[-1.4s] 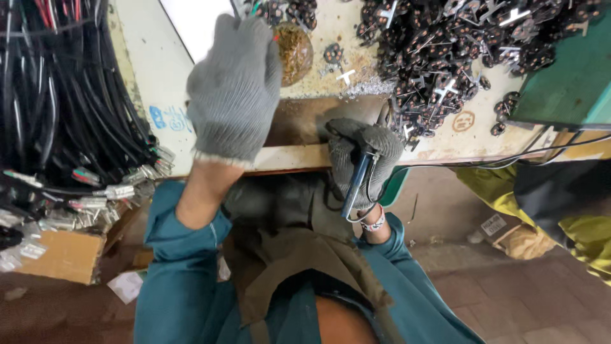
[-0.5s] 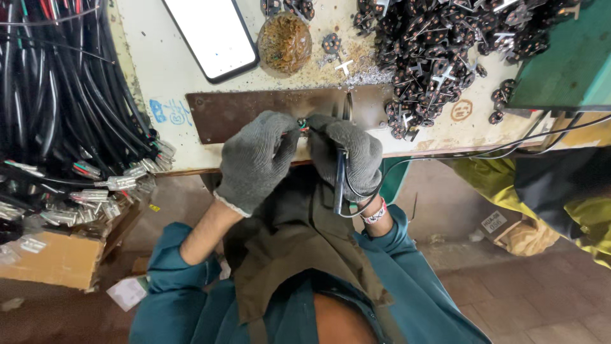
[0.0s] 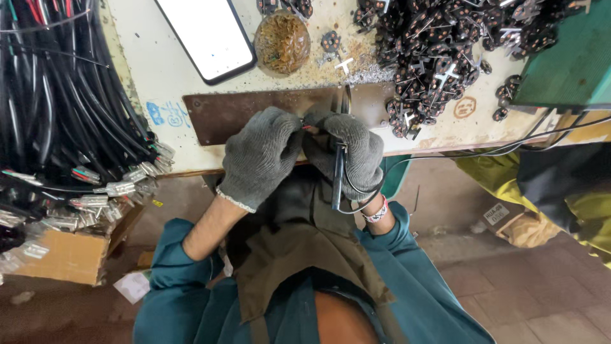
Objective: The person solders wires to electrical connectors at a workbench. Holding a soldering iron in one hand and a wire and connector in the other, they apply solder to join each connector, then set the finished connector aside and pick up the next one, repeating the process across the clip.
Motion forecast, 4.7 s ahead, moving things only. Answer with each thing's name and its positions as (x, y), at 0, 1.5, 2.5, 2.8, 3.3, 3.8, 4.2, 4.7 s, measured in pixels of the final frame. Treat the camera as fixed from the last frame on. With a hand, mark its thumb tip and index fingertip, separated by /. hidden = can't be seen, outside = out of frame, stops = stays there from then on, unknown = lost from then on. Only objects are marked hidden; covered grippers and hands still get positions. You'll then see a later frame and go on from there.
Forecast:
blue-handled soldering iron: (341, 150) (340, 173) (338, 175) (395, 155) (393, 164) (370, 150) (341, 133) (340, 157)
black cable with red and green wires: (302, 129) hidden hidden (292, 141) (274, 134) (273, 130) (274, 128) (278, 134)
small round black connector: (308, 127) (308, 119) (308, 120) (308, 123) (289, 124) stops
left hand: (299, 135)/(296, 125) (304, 129)/(297, 129) (303, 132)/(297, 128) (304, 133)/(301, 127) (282, 133)/(274, 132) (281, 127)/(274, 127) stops
right hand: (306, 143)/(325, 126) (324, 160)/(327, 153) (324, 160)/(325, 155) (371, 135)/(366, 131) (360, 133)/(374, 128) (319, 124)/(350, 104) (325, 122)/(330, 106) (331, 143)/(327, 129)

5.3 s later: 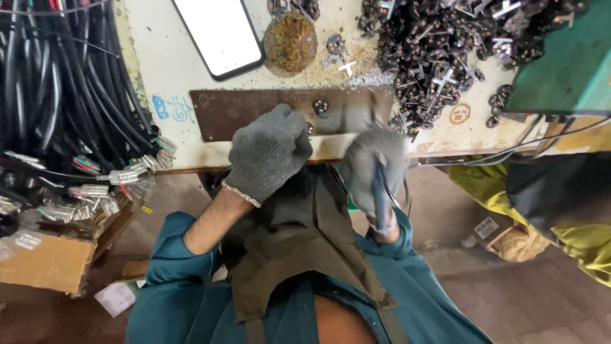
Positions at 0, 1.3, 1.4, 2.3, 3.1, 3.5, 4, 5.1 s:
blue-handled soldering iron: (379, 167) (367, 144) (366, 143) (397, 163) (351, 167) (352, 166) (351, 161) (345, 148)
black cable with red and green wires: hidden hidden hidden (315, 170) (295, 156) (299, 169) (301, 157) (264, 76)
left hand: (300, 138)/(296, 137) (144, 143)/(109, 113) (37, 133)/outside (285, 182)/(292, 162) (289, 164)/(286, 152) (290, 166)/(294, 165) (296, 164)/(297, 161) (278, 64)/(271, 66)
right hand: (358, 145)/(355, 147) (346, 123)/(363, 120) (343, 123)/(361, 120) (340, 139)/(342, 136) (305, 160)/(306, 151) (304, 159)/(306, 148) (306, 160)/(312, 147) (313, 127)/(341, 125)

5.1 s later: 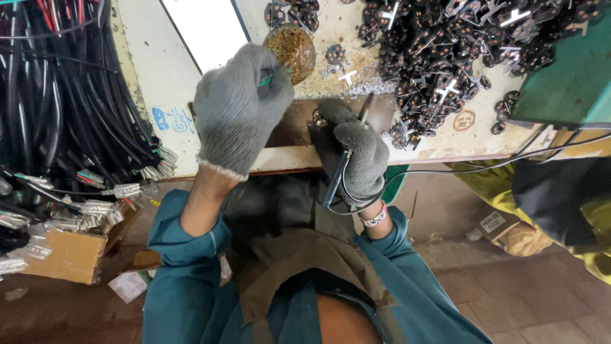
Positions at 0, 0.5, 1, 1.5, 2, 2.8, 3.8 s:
blue-handled soldering iron: (347, 153) (334, 154) (347, 176) (347, 176) (345, 179) (347, 178) (366, 153)
small round black connector: (318, 117) (302, 126) (305, 124) (307, 127) (307, 128) (309, 128) (306, 120)
black cable with red and green wires: (264, 82) (288, 131) (299, 132) (300, 133) (217, 182) stops
left hand: (279, 69)/(272, 72) (284, 136)/(278, 130) (298, 135)/(294, 127) (300, 139)/(296, 126) (305, 138)/(302, 129) (303, 137)/(303, 127) (304, 126)/(299, 121)
right hand: (315, 131)/(343, 130) (304, 138)/(333, 133) (329, 163)/(341, 151) (332, 163)/(339, 153) (331, 168)/(331, 159) (321, 172)/(324, 159) (348, 156)/(342, 136)

